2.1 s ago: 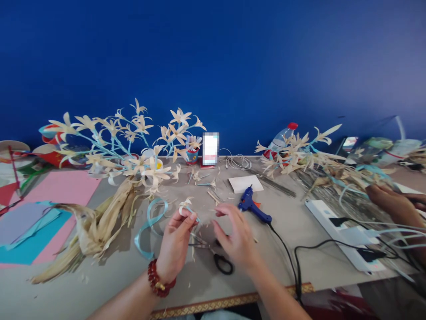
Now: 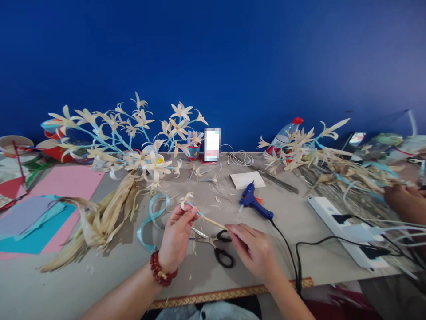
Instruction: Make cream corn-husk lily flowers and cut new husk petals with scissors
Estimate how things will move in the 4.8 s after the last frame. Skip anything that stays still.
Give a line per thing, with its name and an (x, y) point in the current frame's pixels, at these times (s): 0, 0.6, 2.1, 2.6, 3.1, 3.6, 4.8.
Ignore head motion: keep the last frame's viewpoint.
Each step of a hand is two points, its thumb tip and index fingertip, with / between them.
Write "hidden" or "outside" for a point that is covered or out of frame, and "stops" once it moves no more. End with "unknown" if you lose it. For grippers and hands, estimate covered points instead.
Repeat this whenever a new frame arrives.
small cream corn-husk lily with blue stem: (187, 200) (189, 202) (195, 204) (194, 203) (194, 204) (194, 207) (198, 209)
long wooden stick: (234, 233) (240, 229) (218, 221) stops
left hand: (195, 209)/(191, 210) (197, 211)/(193, 212) (202, 215)/(197, 217) (201, 215)/(196, 217) (201, 216)/(197, 218) (203, 218)/(198, 221) (206, 220)/(203, 222)
right hand: (233, 236)/(225, 231) (231, 229)/(227, 229) (211, 227)/(208, 221) (203, 227)/(204, 222) (204, 223)/(203, 223) (207, 223)/(207, 225) (206, 225)/(210, 226)

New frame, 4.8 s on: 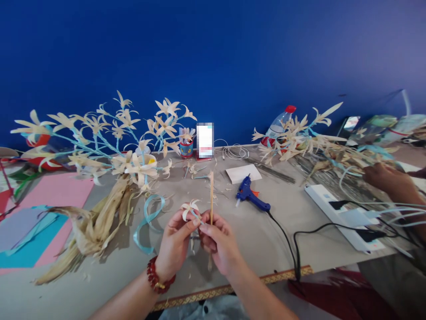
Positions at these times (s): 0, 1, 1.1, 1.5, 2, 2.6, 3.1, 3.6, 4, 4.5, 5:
small cream corn-husk lily with blue stem: (191, 209) (191, 209) (191, 209) (191, 211) (193, 212) (191, 209) (187, 206) (191, 205) (191, 203) (192, 203) (198, 200)
long wooden stick: (212, 220) (211, 224) (210, 226) (210, 228) (212, 225) (218, 220) (259, 218) (266, 214) (257, 211) (251, 214) (248, 224)
left hand: (199, 219)/(196, 222) (199, 220)/(196, 224) (199, 221)/(196, 224) (200, 222)/(197, 224) (200, 221)/(200, 221) (198, 219)/(198, 214) (194, 215)/(194, 214) (197, 214)/(195, 215) (197, 213)/(195, 213) (197, 212)/(195, 212) (198, 209)/(197, 206)
right hand: (200, 225)/(205, 225) (203, 219)/(205, 224) (204, 217)/(204, 224) (205, 219)/(203, 225) (205, 221)/(205, 226) (206, 220)/(208, 225) (257, 206)/(259, 221) (258, 210)/(261, 223) (249, 205)/(254, 221) (239, 212)/(251, 226) (240, 218)/(241, 222)

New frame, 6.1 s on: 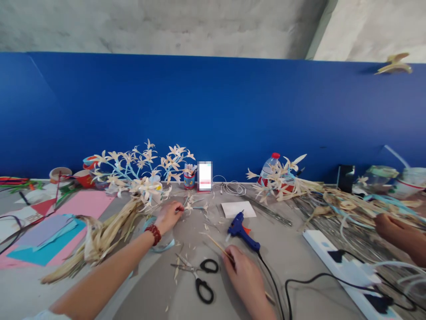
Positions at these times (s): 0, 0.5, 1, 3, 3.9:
long wooden stick: (236, 262) (235, 256) (234, 259) (245, 266) (245, 266)
left hand: (181, 211)/(183, 211) (178, 220)/(180, 220) (197, 248)/(201, 232) (150, 240)/(155, 242) (172, 270)/(177, 274)
right hand: (225, 253)/(228, 261) (228, 251)/(231, 259) (226, 250)/(221, 252) (214, 234)/(209, 226) (173, 279)/(154, 260)

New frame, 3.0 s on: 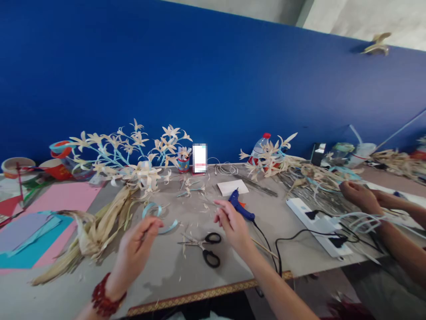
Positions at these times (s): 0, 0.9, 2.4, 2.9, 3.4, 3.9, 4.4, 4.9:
light blue ribbon: (153, 219) (153, 219) (153, 219) (153, 219) (153, 219) (153, 219) (153, 219) (141, 221)
left hand: (158, 225)/(162, 226) (185, 248)/(190, 250) (149, 233)/(153, 247) unknown
right hand: (220, 211)/(213, 204) (186, 255)/(166, 242) (197, 218)/(191, 209) (195, 218)/(189, 215) (182, 231)/(182, 206) (217, 204)/(211, 200) (206, 219)/(201, 219) (205, 225)/(202, 226)

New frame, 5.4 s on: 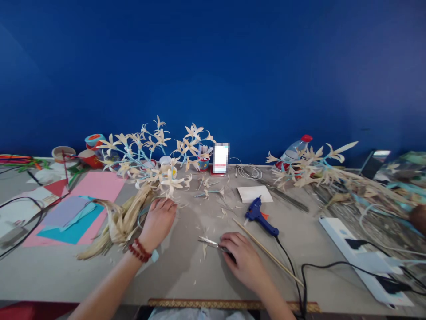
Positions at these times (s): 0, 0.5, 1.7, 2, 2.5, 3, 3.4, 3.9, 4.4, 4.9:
black-handled scissors: (222, 248) (218, 246) (222, 246) (222, 246) (222, 246) (225, 249) (225, 251) (211, 259) (211, 263) (212, 264)
light blue ribbon: (148, 233) (156, 226) stops
narrow cream corn-husk strip: hidden hidden (200, 232) (198, 234) (199, 246) (190, 235) (183, 229) (184, 228) (186, 230) (192, 233)
left hand: (174, 213)/(179, 209) (187, 225)/(196, 229) (207, 247)/(209, 247) (199, 240)/(201, 245) (203, 250)/(204, 249) (195, 239)/(196, 242) (191, 236)/(192, 237) (195, 236)/(196, 235) (197, 237)/(199, 241) (198, 237)/(199, 241)
right hand: (226, 252)/(218, 248) (218, 246)/(214, 227) (217, 246)/(213, 252) (217, 242)/(206, 248) (205, 251)/(208, 257) (235, 256)/(231, 246) (231, 260)/(232, 258) (216, 275)/(217, 272) (215, 278)/(218, 277) (212, 277)/(220, 277)

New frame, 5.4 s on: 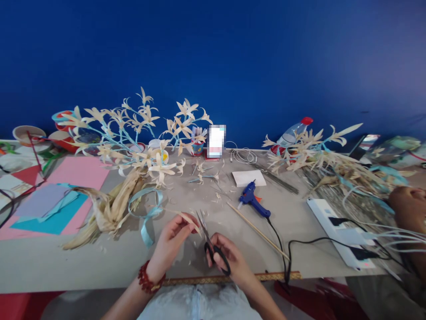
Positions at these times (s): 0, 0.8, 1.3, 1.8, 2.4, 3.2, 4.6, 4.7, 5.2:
black-handled scissors: (208, 241) (211, 250) (210, 252) (211, 250) (213, 225) (209, 238) (208, 243) stops
left hand: (194, 224)/(197, 226) (200, 230)/(195, 234) (200, 231)/(194, 236) (198, 232)/(193, 236) (202, 236)/(203, 238) (187, 219)/(186, 223) (190, 218)/(191, 221) (192, 220)/(193, 223) (195, 225)/(193, 232)
right hand: (215, 255)/(214, 252) (209, 265)/(220, 258) (210, 264)/(221, 260) (210, 264)/(222, 258) (205, 240)/(207, 234) (212, 250)/(213, 242) (206, 252)/(214, 252) (211, 257)/(215, 251) (211, 262)/(214, 253)

